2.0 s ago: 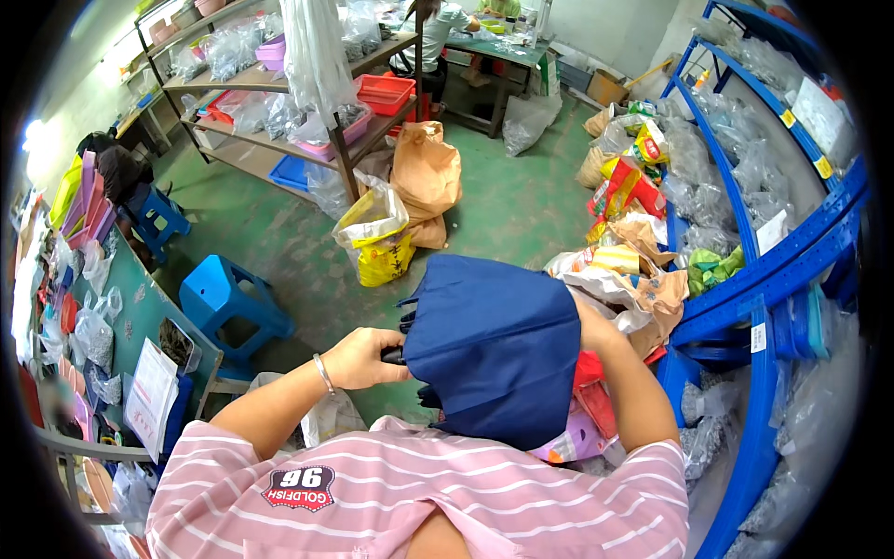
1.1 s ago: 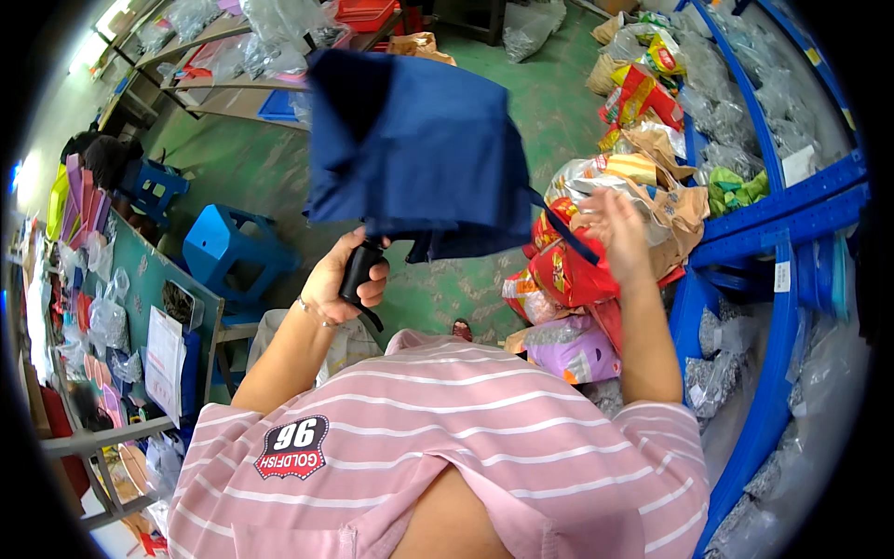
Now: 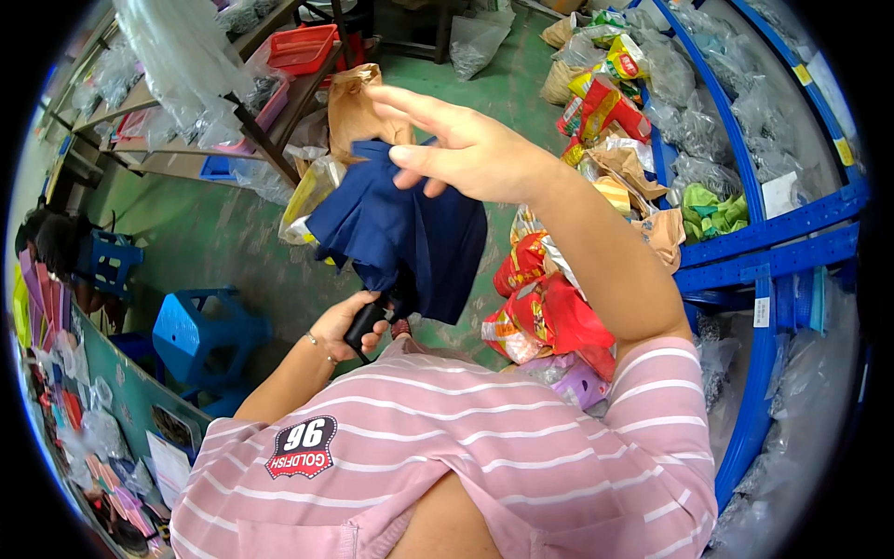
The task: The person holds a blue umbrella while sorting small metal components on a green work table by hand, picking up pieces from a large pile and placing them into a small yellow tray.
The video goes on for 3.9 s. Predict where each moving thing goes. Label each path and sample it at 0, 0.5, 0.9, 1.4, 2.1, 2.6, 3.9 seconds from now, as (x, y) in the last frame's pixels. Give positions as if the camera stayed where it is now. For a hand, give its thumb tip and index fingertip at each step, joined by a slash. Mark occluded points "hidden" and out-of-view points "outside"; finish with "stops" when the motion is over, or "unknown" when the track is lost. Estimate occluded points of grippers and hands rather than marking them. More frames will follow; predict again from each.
navy blue folding umbrella: (398, 238) (443, 164) (525, 129) (571, 83) (530, 15) outside outside
left hand: (373, 289)/(388, 306) (402, 216)/(414, 242) (478, 129)/(480, 113) (547, 96)/(540, 83) (514, 24)/(513, 23) outside outside
right hand: (415, 141)/(394, 100) (501, 181)/(465, 142) (550, 125)/(548, 121) (569, 67)/(566, 56) (547, 8)/(547, 3) (523, 10)/(517, 3) outside

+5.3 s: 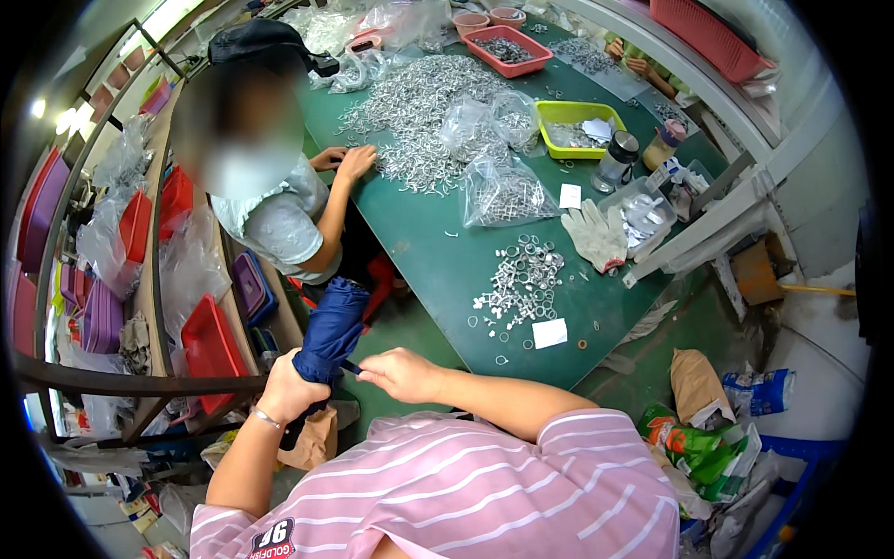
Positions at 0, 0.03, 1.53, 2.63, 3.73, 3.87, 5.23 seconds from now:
navy blue folding umbrella: (327, 342) (328, 342) (383, 355) (330, 406) (370, 381) stops
small curved metal piece: (451, 233) (451, 233) (451, 233) (455, 238) (495, 209) (507, 207) (488, 251)
left hand: (335, 390)/(326, 365) (336, 388)/(327, 363) (386, 399)/(375, 378) (344, 435)/(327, 428) (379, 417)/(354, 395) stops
right hand: (364, 378)/(368, 376) (364, 379)/(370, 377) (360, 378)/(363, 372) (457, 242)/(461, 234) (493, 217)/(513, 198) (508, 211)/(521, 195) (495, 245)/(494, 243)

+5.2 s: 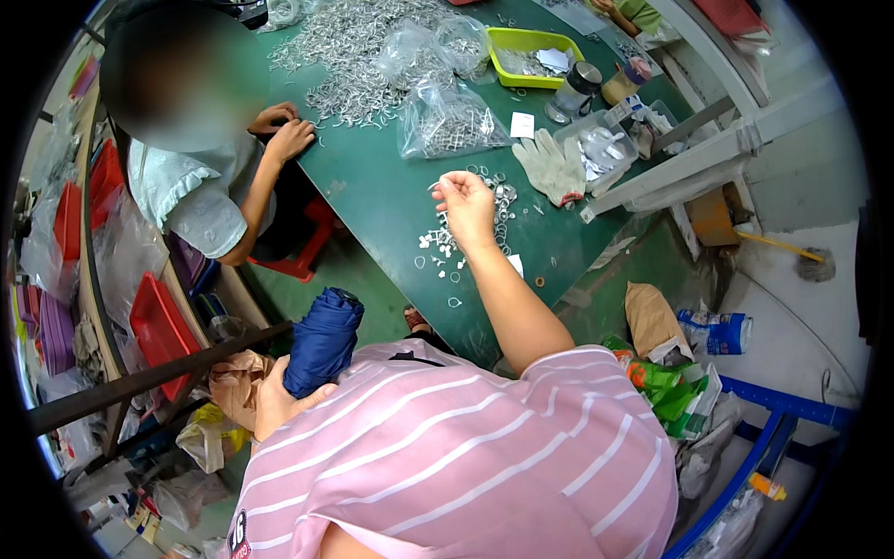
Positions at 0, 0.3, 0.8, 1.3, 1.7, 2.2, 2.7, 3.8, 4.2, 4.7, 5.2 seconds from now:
navy blue folding umbrella: (321, 347) (323, 342) (322, 341) (316, 346) (313, 356) (308, 360) (303, 373) (308, 360) (315, 352) (323, 335) (323, 338)
small curved metal piece: (433, 186) (448, 152) (427, 146) (412, 158) (388, 190) (374, 185) (381, 216) stops
small curved metal piece: hidden hidden hidden hidden hidden hidden hidden (392, 140) (410, 163) (483, 95) (485, 104)
left hand: (336, 388)/(301, 361) (337, 386)/(301, 356) (335, 385)/(300, 358) (331, 387)/(295, 362) (327, 394)/(293, 373) (324, 396)/(293, 379) (319, 403)/(289, 395) (321, 394)/(290, 379) (327, 389)/(296, 369) (333, 381)/(297, 350) (337, 384)/(299, 355)
right hand: (440, 180)/(439, 178) (453, 164)/(459, 155) (440, 156)/(456, 135) (426, 168)/(433, 153) (397, 197)/(399, 193) (384, 177)/(383, 169) (390, 133)/(386, 124) (394, 147)/(399, 145) (412, 166)/(413, 163) (486, 109)/(508, 95) (491, 117)/(492, 111)

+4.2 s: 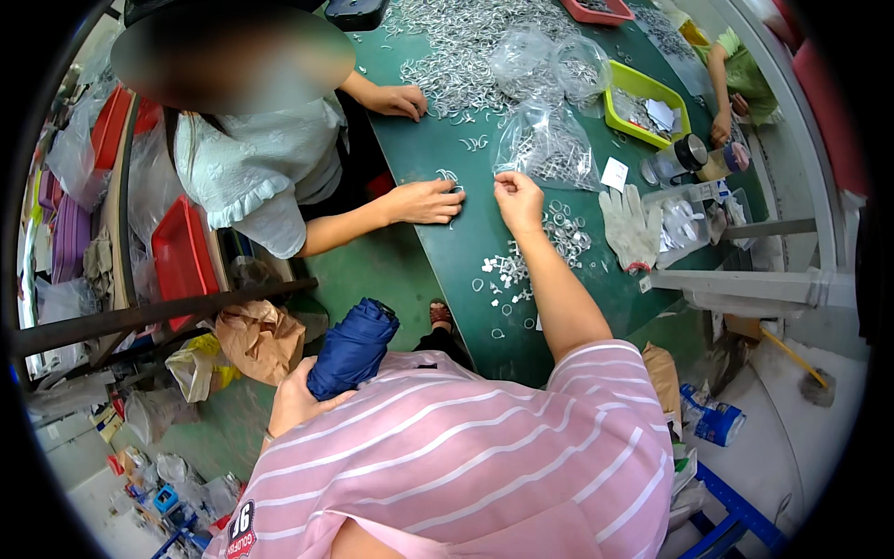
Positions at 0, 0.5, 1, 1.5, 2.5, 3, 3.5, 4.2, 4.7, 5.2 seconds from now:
navy blue folding umbrella: (349, 352) (364, 342) (364, 348) (356, 354) (360, 355) (345, 358) (341, 361) stops
small curved metal piece: (496, 177) (612, 157) (601, 157) (614, 133) (641, 121) (496, 189) (487, 195) (485, 180) (497, 183) (488, 222)
left hand: (352, 394)/(324, 363) (364, 392)/(332, 348) (367, 398)/(333, 355) (362, 401)/(326, 362) (364, 407)/(329, 361) (352, 407)/(319, 367) (349, 410)/(317, 372) stops
right hand: (498, 182)/(499, 179) (609, 173)/(635, 168) (603, 173)/(605, 165) (616, 148)/(627, 147) (641, 136)/(666, 135) (501, 194)/(502, 190) (493, 203)/(493, 198) (492, 184)/(497, 179) (501, 192)/(502, 187) (490, 217)/(490, 216)

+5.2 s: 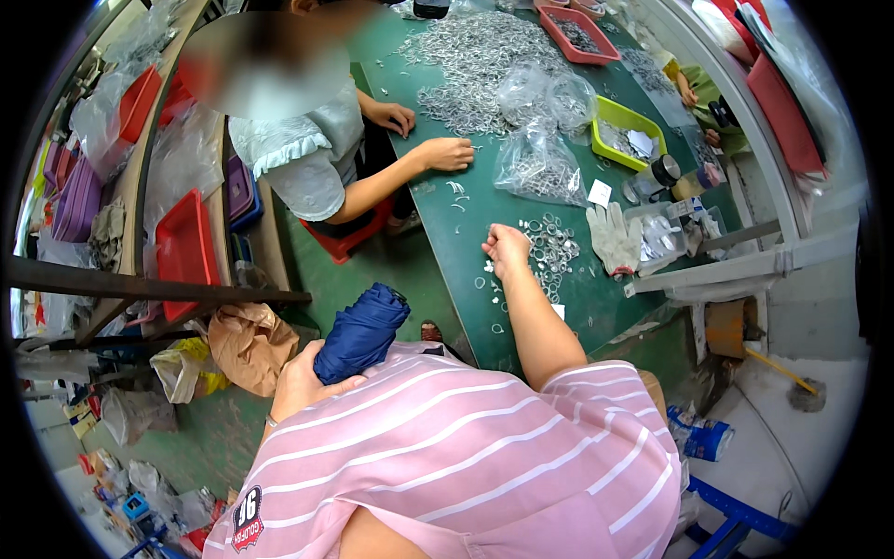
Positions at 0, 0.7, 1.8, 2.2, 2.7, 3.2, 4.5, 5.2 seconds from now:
navy blue folding umbrella: (358, 337) (358, 339) (329, 290) (325, 275) (291, 317) (280, 351) (304, 363) (314, 352)
small curved metal piece: (489, 231) (478, 200) hidden hidden hidden hidden hidden hidden
left hand: (362, 381)/(332, 349) (361, 383)/(331, 352) (342, 330)/(315, 311) (341, 311)/(323, 298) (288, 351)/(308, 321) (311, 398)/(288, 365) (311, 420)/(304, 386) (321, 396)/(311, 370)
right hand: (491, 226)/(490, 226) (483, 202)/(479, 204) (393, 293)/(386, 289) (366, 294)/(358, 284) (324, 337)/(315, 327) (286, 398)/(284, 393) (333, 383)/(341, 377) (413, 213)/(415, 202)

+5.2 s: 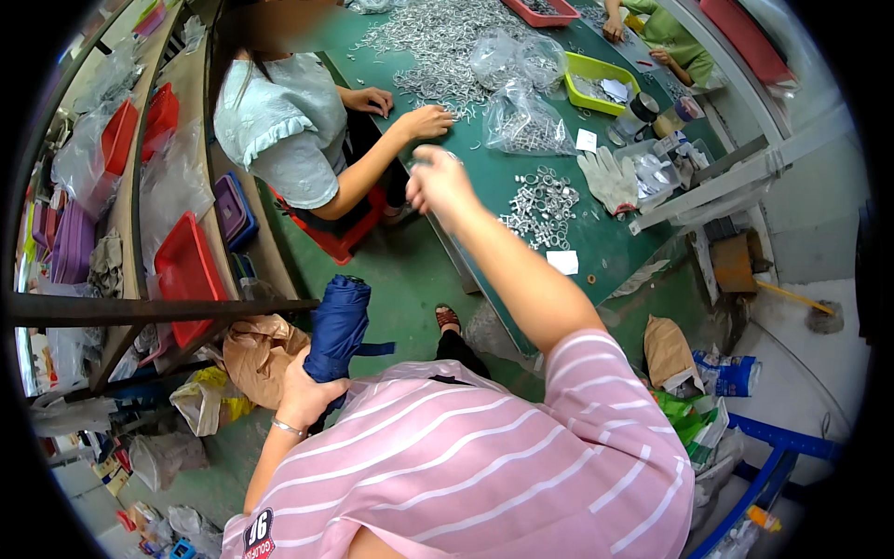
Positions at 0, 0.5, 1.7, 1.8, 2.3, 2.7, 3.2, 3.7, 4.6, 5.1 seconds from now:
navy blue folding umbrella: (335, 335) (333, 326) (413, 315) (415, 319) (398, 290) (401, 286) (414, 297) (405, 308) (418, 297) (400, 317)
left hand: (350, 380)/(335, 355) (348, 377)/(340, 346) (403, 372)/(390, 339) (402, 372)/(388, 336) (393, 339)/(378, 305) (391, 338)/(375, 302) (412, 347)/(397, 317) (394, 359)/(380, 334) (406, 356)/(391, 329) (393, 367)/(382, 340)
right hand: (414, 177)/(413, 168) (357, 351)/(345, 341) (457, 353)/(457, 352) (458, 354)/(456, 353) (435, 344)/(433, 338) (419, 346)/(419, 335) (414, 347)/(411, 341) (384, 343)/(382, 340) (409, 338)/(405, 335) (385, 347)/(374, 324)

